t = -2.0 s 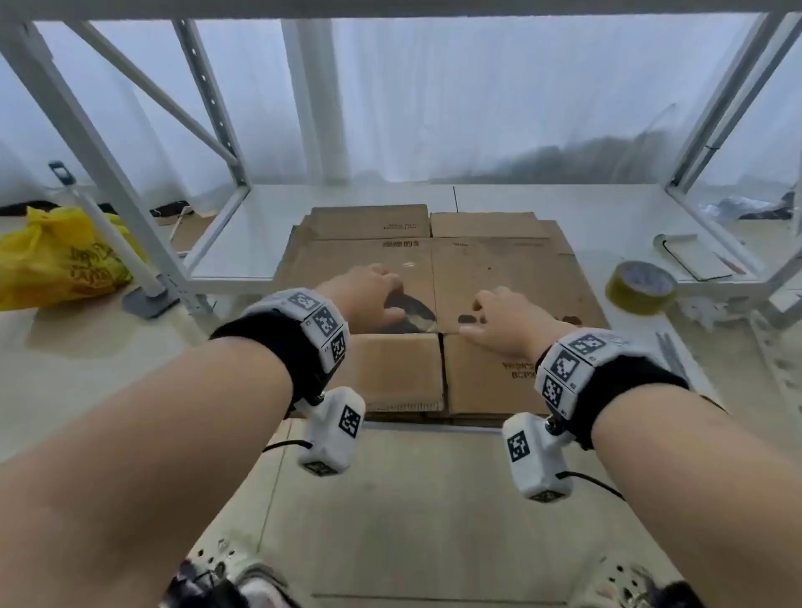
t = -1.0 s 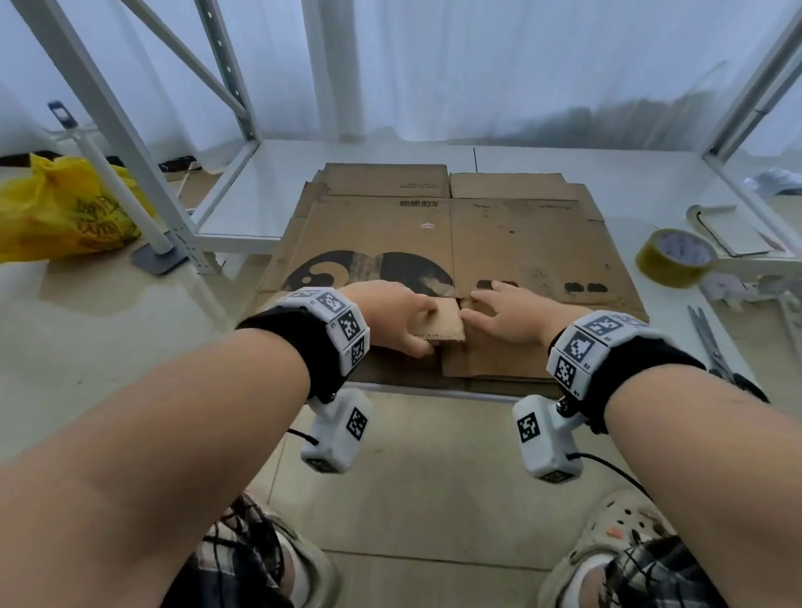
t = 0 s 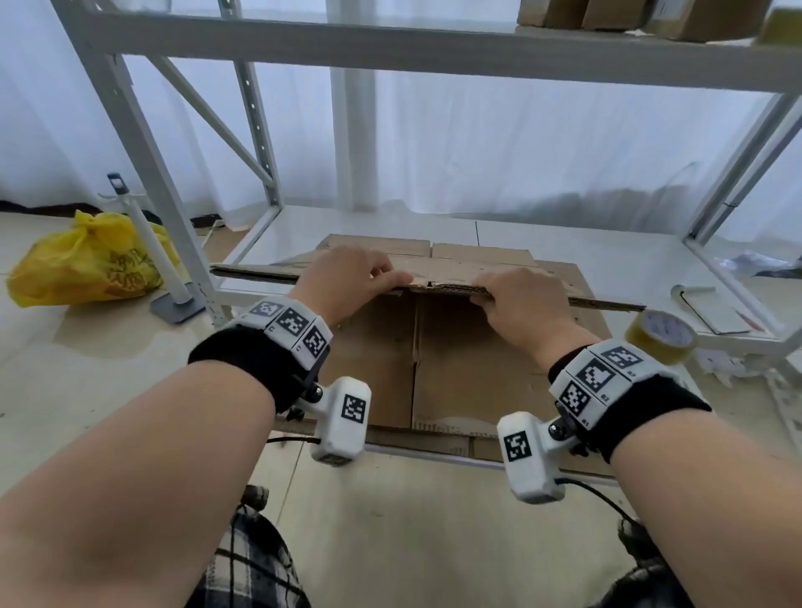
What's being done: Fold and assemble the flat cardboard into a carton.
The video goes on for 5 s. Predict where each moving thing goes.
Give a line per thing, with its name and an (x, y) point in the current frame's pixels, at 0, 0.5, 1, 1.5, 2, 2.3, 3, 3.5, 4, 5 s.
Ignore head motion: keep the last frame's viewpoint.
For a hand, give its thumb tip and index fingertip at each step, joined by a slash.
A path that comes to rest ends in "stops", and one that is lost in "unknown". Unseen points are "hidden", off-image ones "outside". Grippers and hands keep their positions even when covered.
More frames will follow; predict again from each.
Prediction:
brown cardboard carton with black print: (432, 276) (437, 285) (430, 288) (437, 244) (458, 215) (464, 234) (399, 172) (463, 124) (427, 214) (424, 226)
left hand: (410, 276)/(391, 279) (411, 298)/(399, 295) (362, 289)/(367, 295) (395, 163)/(410, 147) (409, 11)/(449, 6) (423, 30)/(505, 10) outside outside outside (456, 30)/outside
right hand: (478, 289)/(475, 289) (475, 301)/(471, 298) (460, 327)/(456, 311) (480, 277)/(501, 193) (603, 36)/outside (597, 62)/outside outside outside outside (592, 18)/outside

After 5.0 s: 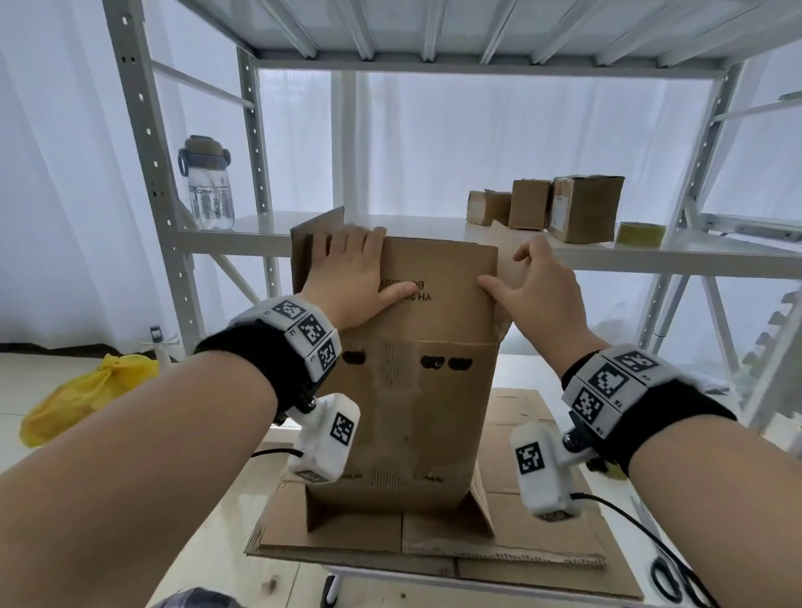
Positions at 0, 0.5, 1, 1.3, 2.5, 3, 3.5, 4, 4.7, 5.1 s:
brown cardboard carton with black print: (403, 376) (409, 389) (402, 389) (406, 402) (388, 435) (401, 438) (394, 445) (418, 464) (425, 475) (410, 464)
left hand: (415, 282)/(379, 232) (441, 354)/(426, 332) (445, 341)/(432, 297) (431, 311)/(444, 288) (334, 363)/(354, 372) (385, 403)/(342, 345) (378, 408)/(326, 350) (359, 418)/(367, 376) (375, 421)/(355, 389) (309, 372)/(338, 396)
right hand: (481, 276)/(513, 261) (511, 294)/(557, 225) (528, 276)/(559, 244) (482, 247)/(496, 236) (435, 390)/(409, 387) (457, 371)/(475, 324) (475, 360)/(469, 362) (504, 341)/(508, 352) (466, 417)/(469, 387) (459, 399)/(477, 440)

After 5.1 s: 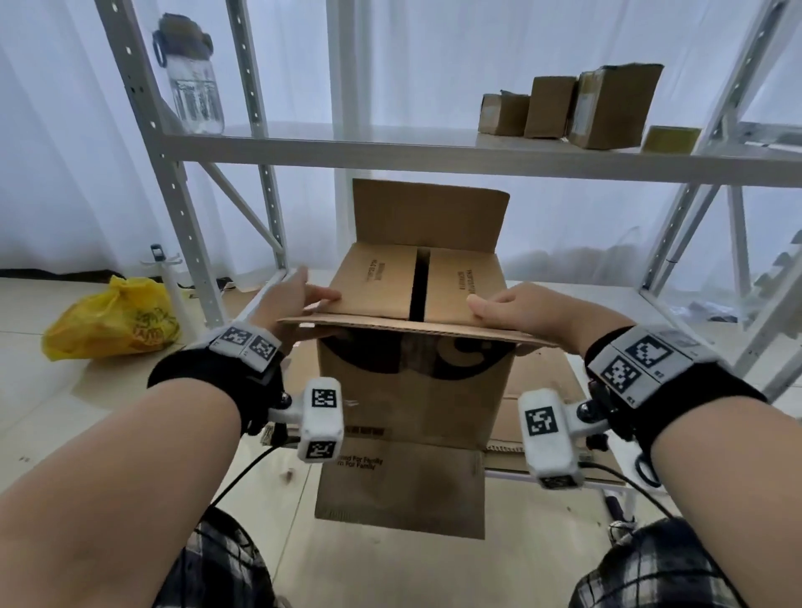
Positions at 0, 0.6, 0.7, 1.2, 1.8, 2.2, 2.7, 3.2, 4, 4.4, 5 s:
brown cardboard carton with black print: (414, 357) (404, 338) (401, 338) (414, 343) (408, 343) (414, 345) (408, 334) (414, 350) (405, 352) (406, 352) (415, 322)
left hand: (311, 270)/(342, 295) (273, 255)/(317, 263) (291, 261)/(322, 272) (381, 264)/(340, 213) (416, 312)/(411, 276) (413, 281)/(394, 266) (409, 275)/(390, 272) (401, 272)/(380, 245) (358, 275)/(353, 264) (360, 274)/(319, 239) (373, 232)/(339, 224)
right hand: (465, 294)/(481, 336) (516, 240)/(471, 279) (527, 249)/(471, 268) (461, 279)/(512, 247) (455, 280)/(466, 267) (441, 278)/(463, 209) (431, 274)/(436, 187) (440, 269)/(441, 261) (453, 272)/(450, 264) (474, 273)/(454, 260) (468, 234)/(456, 223)

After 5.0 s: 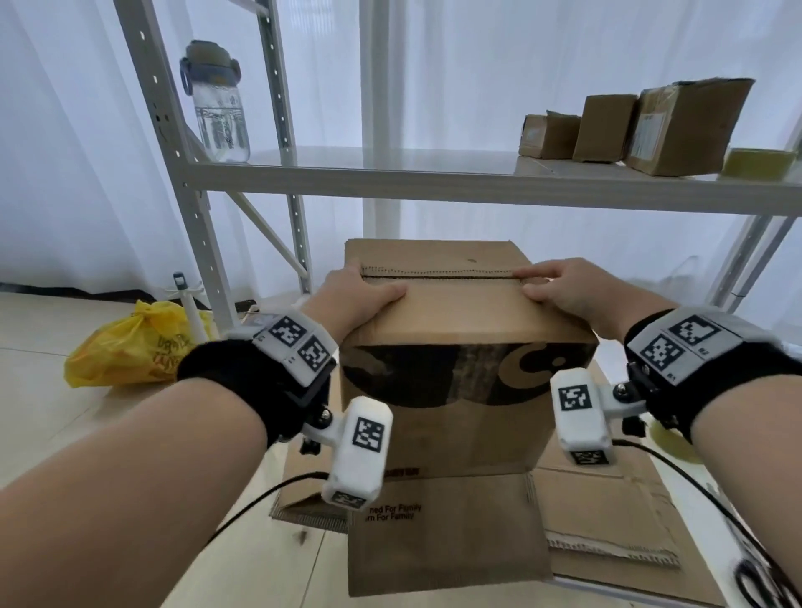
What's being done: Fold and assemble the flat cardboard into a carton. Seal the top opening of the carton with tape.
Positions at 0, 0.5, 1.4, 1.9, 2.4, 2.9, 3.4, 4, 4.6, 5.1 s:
brown cardboard carton with black print: (451, 376) (455, 408) (437, 372) (435, 377) (441, 372) (427, 334) stops
roll of yellowish packing tape: (673, 440) (673, 440) (673, 440) (673, 440) (673, 440) (673, 440) (673, 440) (653, 390) (606, 404) (602, 444)
left hand: (407, 281)/(367, 267) (381, 325)/(362, 316) (376, 308)/(358, 316) (401, 313)/(391, 296) (430, 288)/(416, 270) (578, 365)/(581, 358) (597, 402)/(601, 398) (581, 403)/(584, 399) (599, 439)/(592, 352) (587, 418)/(587, 401)
right hand: (523, 284)/(507, 269) (516, 322)/(558, 338) (492, 282)/(544, 277) (511, 302)/(526, 296) (519, 310)/(533, 303) (622, 395)/(622, 398) (668, 457)/(682, 425) (649, 401)/(651, 394) (592, 362)/(591, 368) (584, 387)/(578, 397)

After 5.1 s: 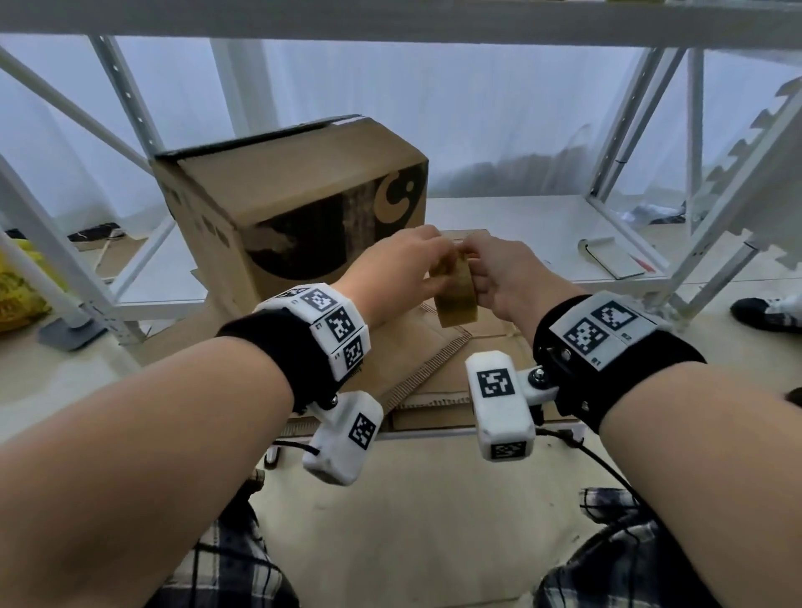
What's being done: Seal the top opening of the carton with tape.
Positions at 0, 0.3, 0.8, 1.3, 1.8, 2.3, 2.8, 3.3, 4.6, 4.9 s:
roll of yellowish packing tape: (455, 291) (453, 296) (442, 345) (447, 312) (442, 309) (437, 293) (431, 273) (447, 283) (377, 154) (321, 105)
left hand: (456, 275)/(457, 259) (453, 261)/(454, 260) (431, 296)/(431, 294) (420, 290)/(413, 292) (423, 275)/(412, 293) (406, 265)/(404, 271) (405, 237)/(404, 241) (411, 222)/(409, 228) (321, 92)/(320, 96) (260, 133)/(167, 57)
right hand: (455, 245)/(449, 256) (463, 245)/(463, 265) (436, 292)/(439, 314) (425, 268)/(440, 291) (422, 247)/(440, 282) (401, 261)/(429, 267) (400, 242)/(424, 245) (412, 234)/(440, 227) (367, 109)/(365, 113) (317, 73)/(315, 79)

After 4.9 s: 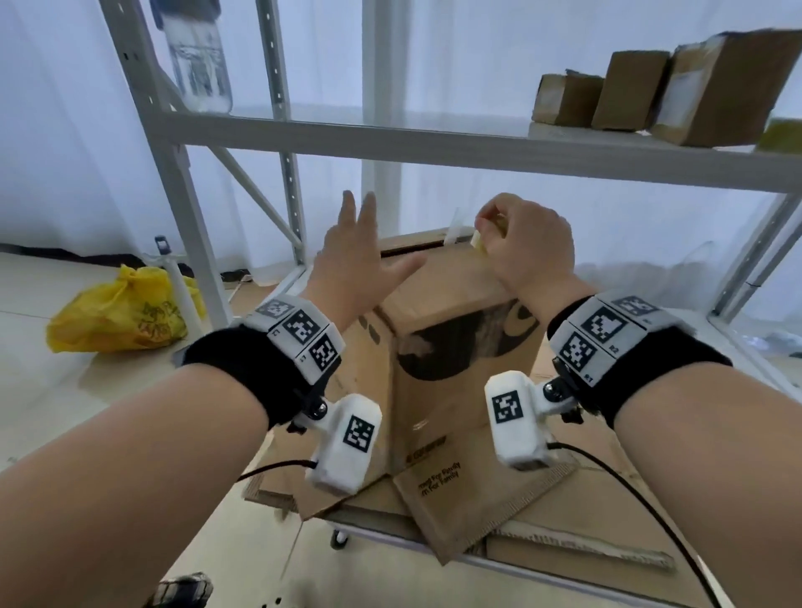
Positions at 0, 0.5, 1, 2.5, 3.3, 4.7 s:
brown cardboard carton with black print: (439, 351) (437, 344) (449, 351) (413, 392) (418, 400) (418, 400)
roll of yellowish packing tape: (482, 238) (527, 246) (559, 294) (397, 279) (394, 287) (405, 275)
left hand: (427, 256)/(367, 191) (410, 290)/(373, 269) (398, 298)/(376, 270) (360, 305)/(357, 288) (332, 284)/(336, 297) (318, 275)/(324, 281)
right hand: (485, 214)/(479, 216) (537, 225)/(533, 229) (553, 259)/(549, 264) (341, 267)/(361, 268) (346, 273)/(364, 268) (354, 239)/(376, 245)

